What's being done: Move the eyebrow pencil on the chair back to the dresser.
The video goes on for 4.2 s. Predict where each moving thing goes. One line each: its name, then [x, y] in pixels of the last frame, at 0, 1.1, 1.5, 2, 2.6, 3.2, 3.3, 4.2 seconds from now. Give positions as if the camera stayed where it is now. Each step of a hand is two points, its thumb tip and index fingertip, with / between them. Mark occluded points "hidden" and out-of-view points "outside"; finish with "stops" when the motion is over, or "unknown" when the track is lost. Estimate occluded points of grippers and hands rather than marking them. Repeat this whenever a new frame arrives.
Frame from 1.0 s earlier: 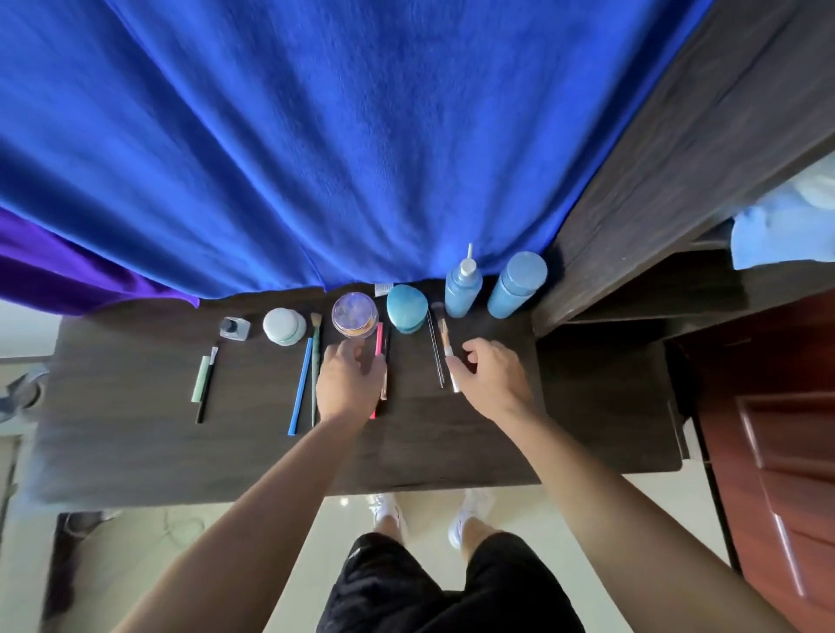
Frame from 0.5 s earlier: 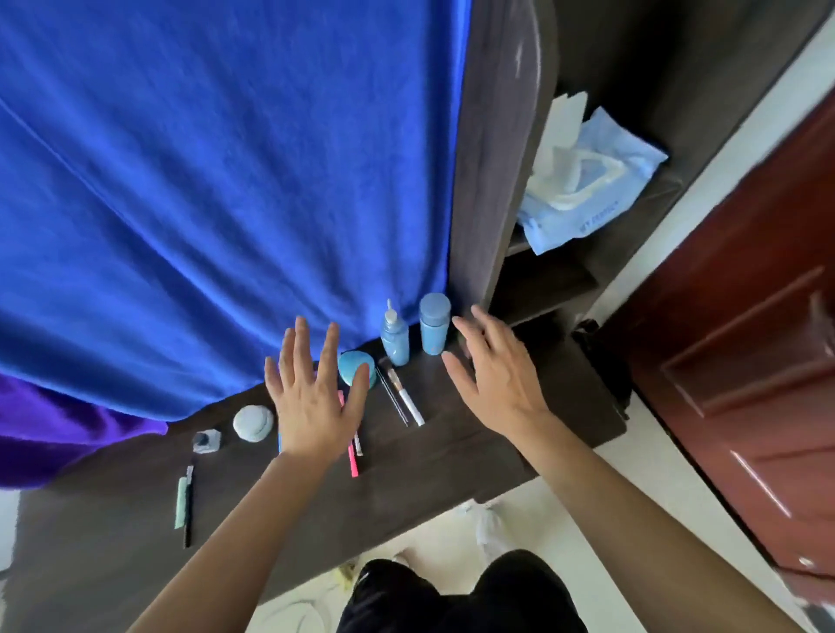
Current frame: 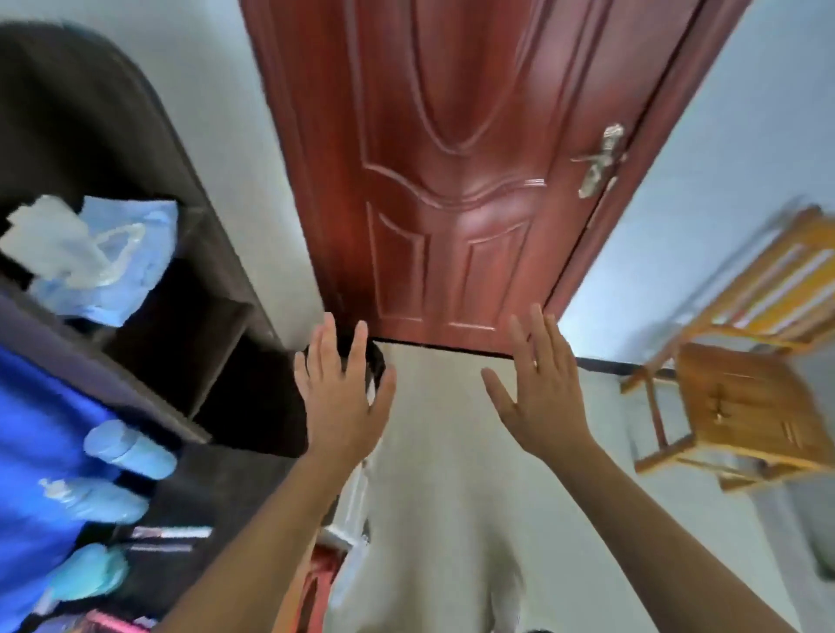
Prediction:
thin black makeup pencil: [718, 403] [718, 403] [718, 403] [718, 403] [720, 400] [750, 371] [768, 349] [771, 281]
pair of pinkish-beige cosmetic pencils: [788, 432] [788, 432] [788, 432] [788, 432] [769, 426] [795, 399] [819, 377] [815, 234]
left hand: [388, 368]/[361, 331] outside [831, 351]/[801, 328] [740, 409]/[713, 395] [725, 400]/[718, 398] [753, 374]/[756, 373] [773, 353]/[774, 351] [782, 275]/[784, 265]
right hand: [491, 369]/[514, 318] outside outside [788, 428]/[807, 432] [774, 425]/[774, 427] [798, 398]/[797, 400] [818, 377]/[824, 378] [817, 246]/[830, 239]

